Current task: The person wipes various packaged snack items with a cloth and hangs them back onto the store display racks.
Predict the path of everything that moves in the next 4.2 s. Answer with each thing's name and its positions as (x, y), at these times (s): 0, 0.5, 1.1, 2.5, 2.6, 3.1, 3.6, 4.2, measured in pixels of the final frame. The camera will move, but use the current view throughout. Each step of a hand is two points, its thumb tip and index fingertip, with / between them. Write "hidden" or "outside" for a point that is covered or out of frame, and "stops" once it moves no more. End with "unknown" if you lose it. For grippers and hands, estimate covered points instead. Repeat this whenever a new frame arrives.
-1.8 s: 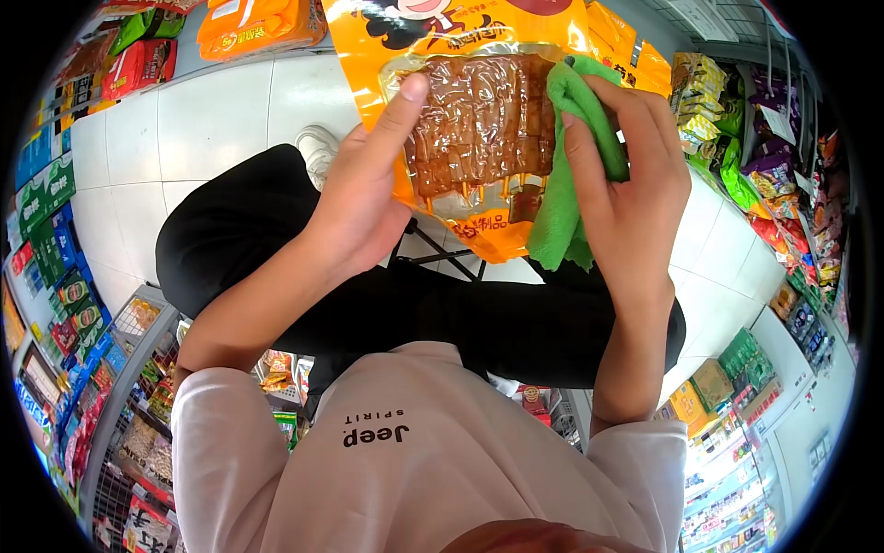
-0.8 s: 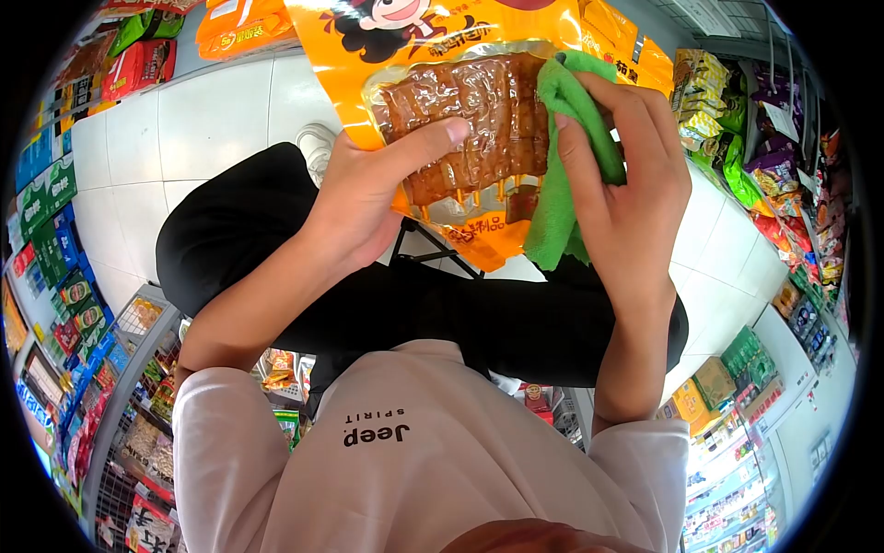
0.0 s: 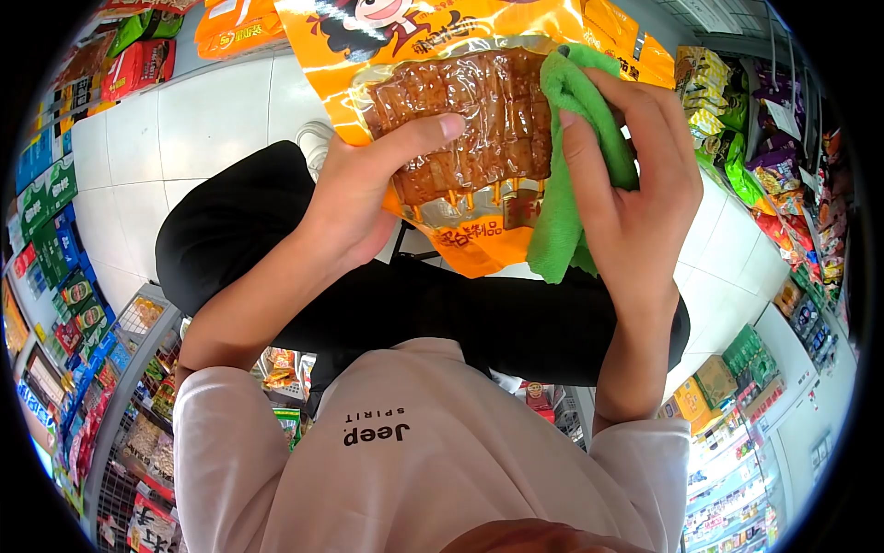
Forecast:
orange snack packet with cartoon girl: (449, 97) (449, 101) (455, 96) (491, 170) (494, 177) (504, 155) (475, 96) (449, 78)
green cleaning cloth: (575, 152) (568, 146) (595, 145) (542, 132) (548, 128) (611, 139) (460, 163) (480, 191)
left hand: (456, 125)/(452, 83) (464, 134)/(461, 95) (458, 122)/(461, 86) (495, 228)/(504, 187) (491, 233)/(508, 183) (502, 203)/(508, 165) (400, 74)/(469, 89) (347, 63)/(412, 56)
right hand: (574, 120)/(586, 80) (529, 143)/(577, 84) (578, 129)/(599, 75) (536, 149)/(538, 88) (527, 159)/(523, 102) (615, 121)/(622, 78) (484, 210)/(463, 175) (510, 226)/(491, 198)

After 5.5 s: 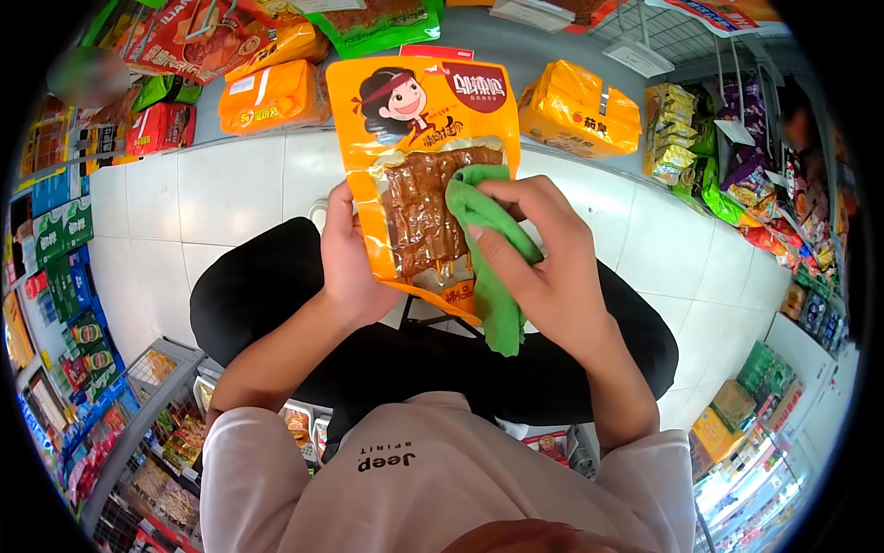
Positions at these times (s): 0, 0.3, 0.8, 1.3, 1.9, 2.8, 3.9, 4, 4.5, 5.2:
orange snack packet with cartoon girl: (428, 173) (456, 178) (471, 165) (444, 168) (491, 206) (492, 220) (487, 190) (472, 184) (430, 140) (427, 175)
green cleaning cloth: (490, 242) (511, 247) (574, 205) (676, 178) (464, 214) (571, 176) (456, 203) (438, 223) (460, 210) (499, 197)
left hand: (350, 178)/(413, 161) (437, 216)/(448, 178) (445, 206)/(436, 169) (439, 220)/(451, 187) (474, 275)/(491, 249) (473, 275)/(491, 231) (415, 197)/(465, 188) (392, 174)/(452, 168) (392, 179)/(422, 159) (425, 235)/(429, 184)
right hand: (481, 234)/(484, 194) (499, 230)/(502, 187) (534, 205)/(531, 160) (712, 170)/(727, 142) (475, 261)/(450, 224) (568, 175)/(565, 131) (467, 254)/(445, 209) (457, 268)/(426, 231) (470, 248)/(449, 203) (498, 229)/(487, 182)

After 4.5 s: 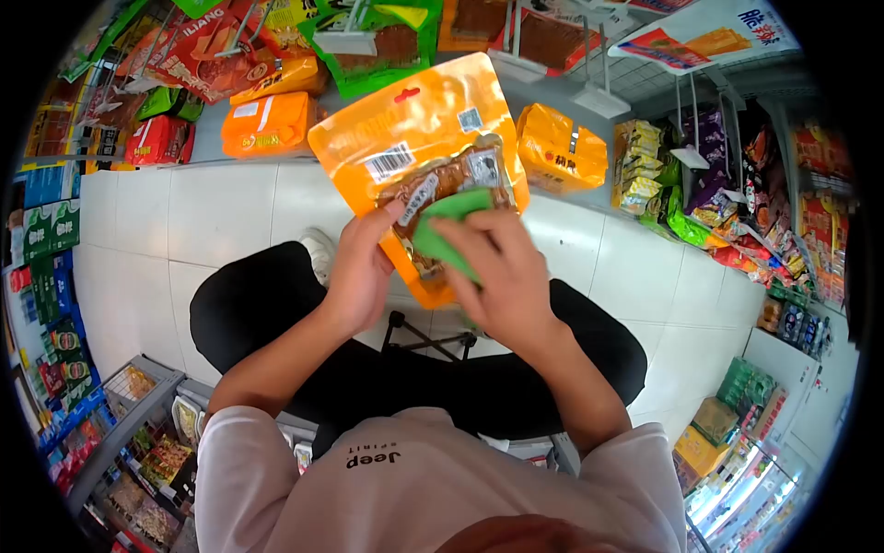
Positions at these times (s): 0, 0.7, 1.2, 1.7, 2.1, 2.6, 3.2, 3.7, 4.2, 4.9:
orange snack packet with cartoon girl: (425, 173) (419, 203) (396, 214) (369, 178) (395, 220) (384, 182) (404, 193) (424, 199) (435, 132) (470, 106)
green cleaning cloth: (449, 231) (481, 219) (472, 222) (476, 242) (510, 247) (550, 250) (472, 265) (547, 303) (485, 285) (496, 270)
left hand: (395, 203)/(417, 188) (418, 252)/(421, 210) (370, 218)/(393, 192) (334, 193)/(358, 169) (336, 204)/(378, 185) (370, 192)/(378, 172) (422, 218)/(414, 193) (377, 177)/(399, 155) (427, 125)/(420, 113) (463, 91)/(454, 87)
right hand: (456, 264)/(440, 224) (480, 246)/(472, 206) (475, 251)/(469, 215) (473, 250)/(465, 216) (505, 211)/(505, 180) (532, 233)/(538, 199) (466, 281)/(478, 243) (523, 282)/(515, 255) (510, 289)/(510, 272) (518, 275)/(515, 256)

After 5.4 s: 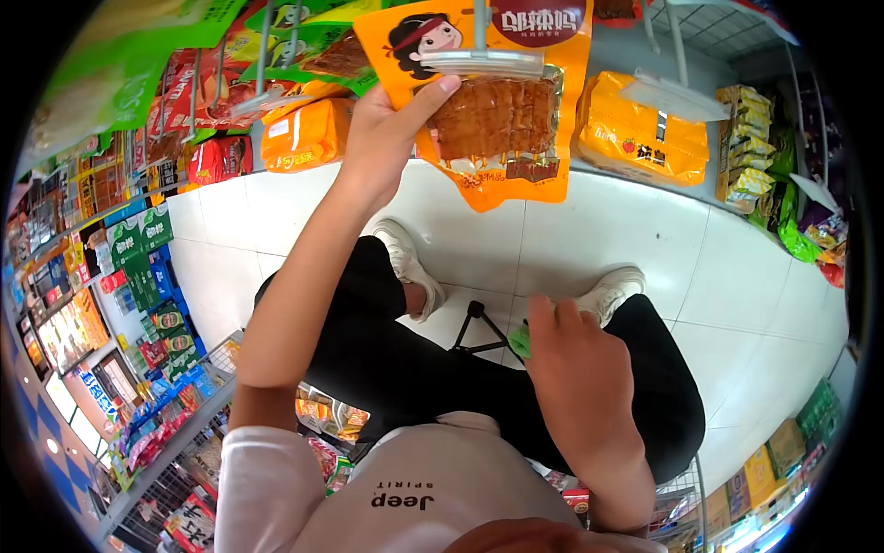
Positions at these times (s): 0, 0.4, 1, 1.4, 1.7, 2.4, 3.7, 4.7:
orange snack packet with cartoon girl: (483, 94) (505, 1) outside outside outside outside hidden hidden
green cleaning cloth: (521, 340) (520, 329) (567, 354) (577, 361) (594, 341) (650, 324) (511, 229) (460, 256)
green snack packet with cartoon girl: (320, 48) (320, 48) (320, 48) (301, 71) (299, 78) (217, 222) (423, 360) (436, 380)
left hand: (452, 79)/(449, 77) outside (375, 97)/(355, 93) (337, 72)/(315, 47) (332, 68)/(324, 57) (267, 175)/(255, 138) (445, 341)/(458, 281) (447, 332)/(454, 235)
right hand: (550, 347)/(548, 325) (546, 342)/(545, 323) (530, 332)/(558, 290) (542, 354)/(571, 313) (568, 345)/(598, 300) (623, 319)/(660, 283) (521, 258)/(495, 215) (505, 297)/(457, 259)

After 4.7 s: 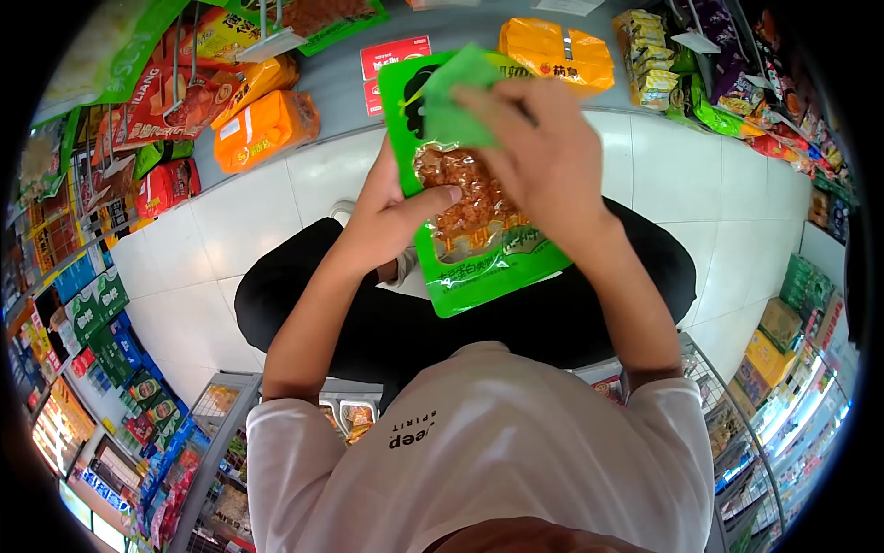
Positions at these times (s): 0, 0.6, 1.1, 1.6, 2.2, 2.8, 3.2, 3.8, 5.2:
green cleaning cloth: (460, 100) (514, 71) (434, 138) (466, 106) (419, 223) (466, 119) (462, 124) (451, 169) (494, 149)
green snack packet with cartoon girl: (472, 187) (459, 173) (465, 181) (461, 172) (450, 144) (459, 160) (453, 159) (435, 155) (455, 165)
left hand: (453, 196)/(441, 114) (429, 187)/(417, 115) (453, 186)/(439, 110) (392, 128)/(422, 109) (399, 113)/(406, 106) (408, 119)/(429, 117) (403, 116)/(422, 114) (380, 115)/(422, 110) (402, 121)/(430, 121)
right hand: (496, 134)/(463, 89) (537, 108)/(520, 63) (476, 168)/(441, 136) (500, 137)/(469, 103) (459, 249)/(418, 227) (480, 161)/(463, 118) (483, 158)/(463, 115) (483, 201)/(454, 173) (507, 162)/(488, 127)

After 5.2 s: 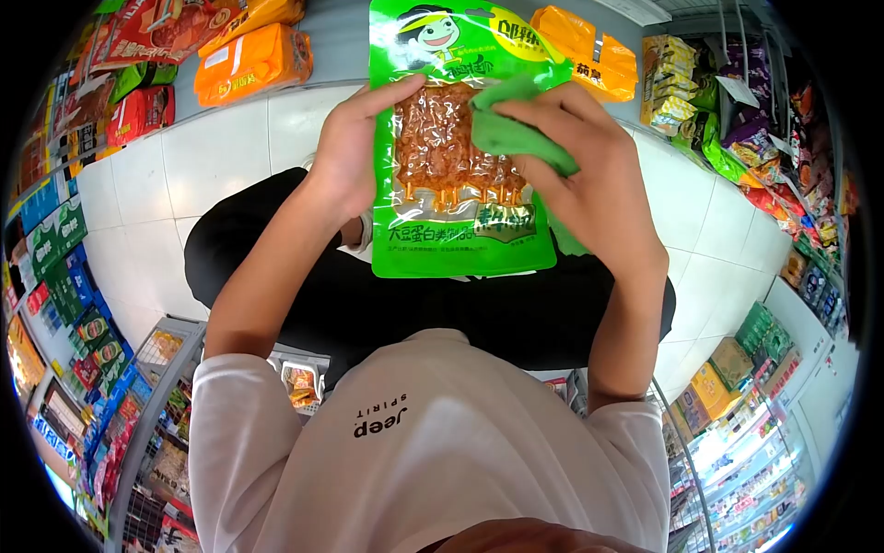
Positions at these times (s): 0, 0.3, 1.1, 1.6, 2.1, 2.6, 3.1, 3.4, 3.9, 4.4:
green cleaning cloth: (518, 131) (477, 155) (508, 150) (534, 149) (403, 214) (506, 170) (539, 117) (550, 117) (521, 113) (526, 163)
green snack packet with cartoon girl: (460, 138) (454, 131) (423, 90) (424, 94) (432, 94) (426, 100) (458, 130) (467, 146) (473, 136) (479, 139)
left hand: (416, 75)/(446, 83) (407, 72)/(437, 78) (360, 51)/(386, 49) (358, 52)/(383, 49) (360, 66)/(385, 59) (363, 63)/(391, 61) (405, 77)/(431, 83) (424, 89)/(443, 96) (439, 81)/(461, 82) (471, 142)/(475, 94)
right hand: (528, 149)/(519, 106) (499, 187)/(478, 147) (534, 172)/(511, 146) (553, 174)/(534, 143) (441, 234)/(416, 214) (528, 185)/(512, 157) (539, 134)/(539, 101) (545, 119)/(550, 88) (517, 123)/(523, 85) (510, 130)/(510, 95)

